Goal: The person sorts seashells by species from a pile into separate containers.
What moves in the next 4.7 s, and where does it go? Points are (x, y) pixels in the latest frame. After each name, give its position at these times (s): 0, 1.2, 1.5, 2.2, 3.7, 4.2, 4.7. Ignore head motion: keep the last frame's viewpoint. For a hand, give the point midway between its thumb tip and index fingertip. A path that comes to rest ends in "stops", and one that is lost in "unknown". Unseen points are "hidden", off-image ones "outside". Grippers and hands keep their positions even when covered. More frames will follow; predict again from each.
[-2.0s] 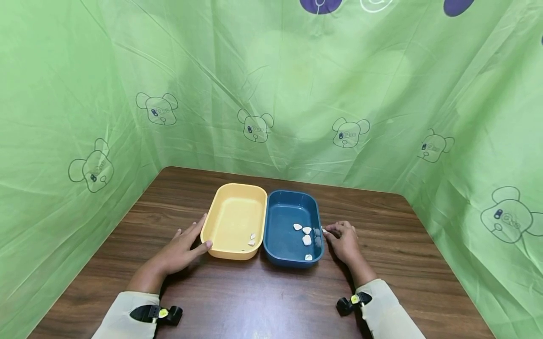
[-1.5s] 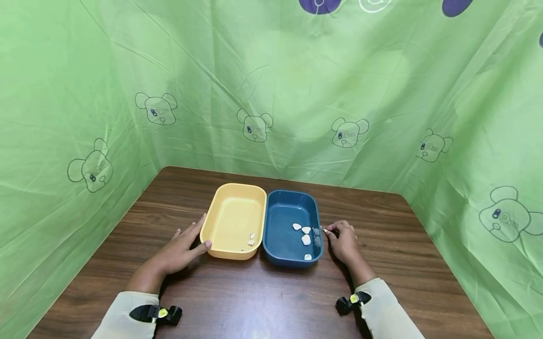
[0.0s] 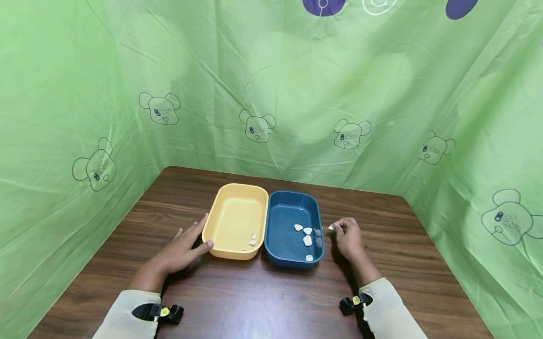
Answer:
white seashell: (331, 227) (328, 212) (322, 208) (300, 206) (260, 217) (241, 236) (241, 236)
right hand: (335, 229) (331, 211) (324, 207) (301, 205) (261, 216) (259, 217) (266, 214)

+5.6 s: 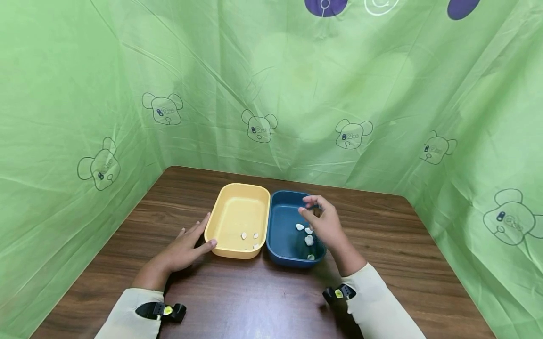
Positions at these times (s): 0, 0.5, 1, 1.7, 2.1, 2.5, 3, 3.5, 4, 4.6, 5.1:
right hand: (300, 206) (325, 207) (330, 212) (326, 225) (326, 228) (324, 229) (323, 230) (325, 232) (326, 231) (328, 228) (333, 224)

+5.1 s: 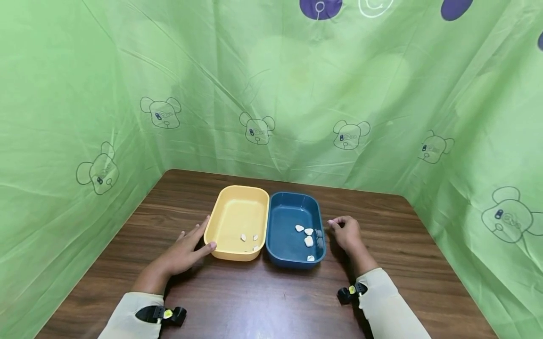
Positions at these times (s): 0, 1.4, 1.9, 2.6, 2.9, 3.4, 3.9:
tiny seashell: (329, 222) (310, 210) (299, 209) (279, 212) (269, 217) (257, 220) (252, 233)
right hand: (332, 225) (312, 212) (300, 211) (280, 215) (269, 218) (257, 222) (253, 224)

